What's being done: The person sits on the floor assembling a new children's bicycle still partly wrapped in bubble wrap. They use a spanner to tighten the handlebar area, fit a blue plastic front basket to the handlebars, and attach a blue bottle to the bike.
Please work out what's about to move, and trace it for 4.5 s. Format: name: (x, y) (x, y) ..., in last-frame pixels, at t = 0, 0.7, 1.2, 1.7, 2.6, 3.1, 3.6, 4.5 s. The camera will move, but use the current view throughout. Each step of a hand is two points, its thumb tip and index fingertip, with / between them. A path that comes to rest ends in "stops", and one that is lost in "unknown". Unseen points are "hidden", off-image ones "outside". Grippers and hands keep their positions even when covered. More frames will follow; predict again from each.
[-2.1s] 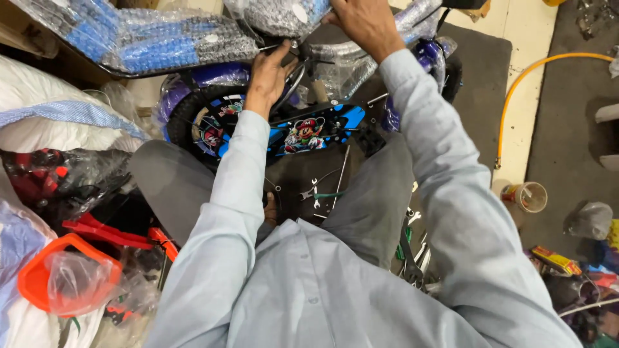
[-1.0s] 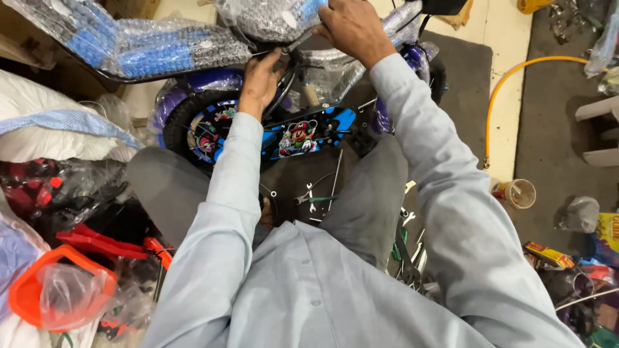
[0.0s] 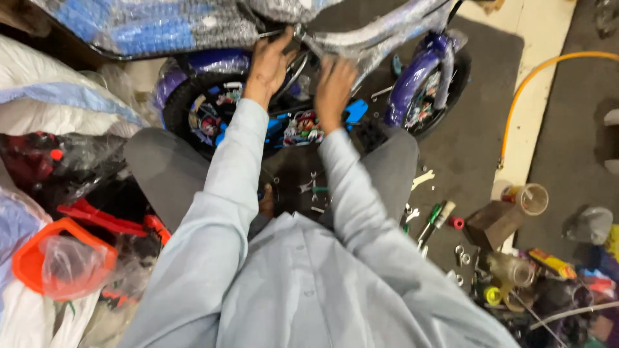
long silver ring spanner: (315, 46) (323, 21) (320, 15) (320, 16) (324, 18) (325, 14) (325, 11) (330, 48)
right hand: (325, 56)/(341, 55) (334, 12)/outside (331, 7)/outside (332, 10)/outside (337, 5)/outside unknown

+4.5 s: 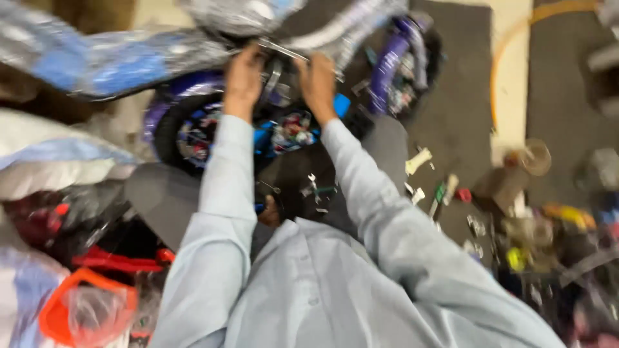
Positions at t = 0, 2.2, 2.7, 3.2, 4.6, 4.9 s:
children's bicycle in bubble wrap: (290, 82) (327, 98) (304, 88) (297, 88) stops
long silver ring spanner: (290, 53) (366, 156) (366, 156) (366, 156) (366, 156) hidden
blue basket lid with white cat design: hidden (187, 144) (187, 144) (187, 144) (146, 191) (108, 202)
clear plastic lid wrapper: hidden hidden hidden hidden (139, 179) (35, 220)
left hand: (250, 46)/(255, 40) (271, 97)/(266, 92) (276, 79)/(277, 88) (198, 216)/(182, 199) (121, 188)/(116, 193) (29, 227)/(30, 226)
right hand: (295, 59)/(305, 56) (500, 63)/(532, 43) (487, 58)/(507, 55) unknown

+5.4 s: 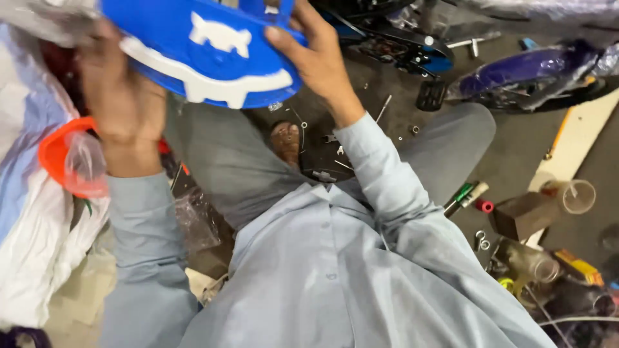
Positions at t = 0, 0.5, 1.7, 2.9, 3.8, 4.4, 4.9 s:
blue basket lid with white cat design: (208, 48) (334, 66) (291, 146) (298, 155) (268, 151) (269, 145) (268, 144)
clear plastic lid wrapper: (53, 21) (195, 36) hidden hidden hidden hidden hidden
left hand: (101, 24)/(108, 7) (187, 32)/(181, 11) (336, 80)/(341, 79) (348, 108)/(344, 96) (325, 104)/(327, 88) (340, 125)/(340, 113) (341, 127)/(343, 117)
right hand: (273, 38)/(278, 4) (378, 58)/(379, 45) (347, 81)/(336, 86) (352, 85)/(333, 89) (343, 119)/(335, 118) (348, 116)/(339, 116) (351, 116)/(341, 119)

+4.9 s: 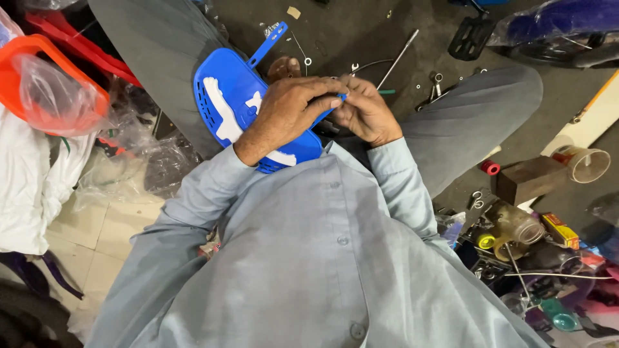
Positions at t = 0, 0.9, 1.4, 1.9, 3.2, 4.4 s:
blue basket lid with white cat design: (251, 111) (246, 111) (263, 126) (279, 121) (299, 114) (304, 110)
left hand: (337, 102)/(341, 89) (335, 101)/(339, 88) (263, 71)/(249, 51) (233, 103)/(224, 69) (249, 90)/(257, 84) (254, 80)/(257, 82)
right hand: (351, 85)/(340, 87) (346, 86)/(342, 81) (351, 84)/(341, 77) (365, 74)/(360, 68) (388, 63)/(377, 55) (385, 69)/(381, 59)

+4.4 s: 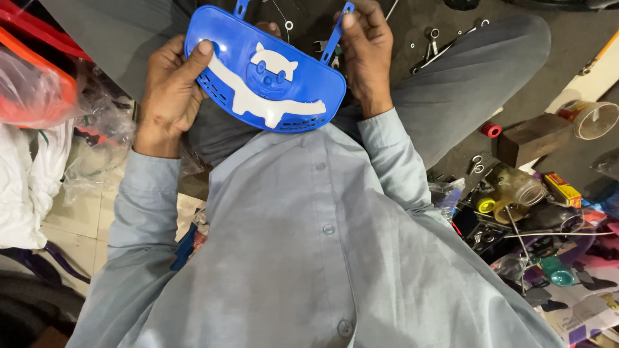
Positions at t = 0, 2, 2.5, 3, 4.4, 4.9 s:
blue basket lid with white cat design: (266, 72) outside stops
blue plastic bottle: hidden hidden hidden hidden outside (423, 51)
black bottle cap: hidden hidden hidden hidden (195, 19) outside
clear plastic bottle bag: hidden hidden hidden hidden (156, 40) outside

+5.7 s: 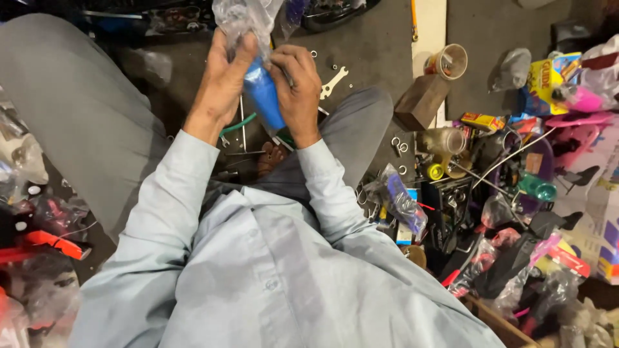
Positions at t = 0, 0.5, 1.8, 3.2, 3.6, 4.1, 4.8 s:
blue plastic bottle: (263, 92) (241, 63) (231, 105) (261, 91) (237, 32) outside outside
black bottle cap: hidden hidden (247, 88) (296, 110) (282, 69) (264, 22) (273, 14)
clear plastic bottle bag: (247, 24) (230, 36) (240, 59) hidden hidden hidden hidden
left hand: (242, 38)/(246, 18) (230, 42)/(229, 58) (233, 54)/(226, 59) (242, 65)/(246, 58) (217, 40)/(213, 3) outside outside
right hand: (266, 68)/(270, 58) (243, 87)/(238, 75) (226, 99)/(258, 69) (276, 127)/(295, 97) (286, 41)/(267, 56) outside/(250, 26) outside/(269, 21)

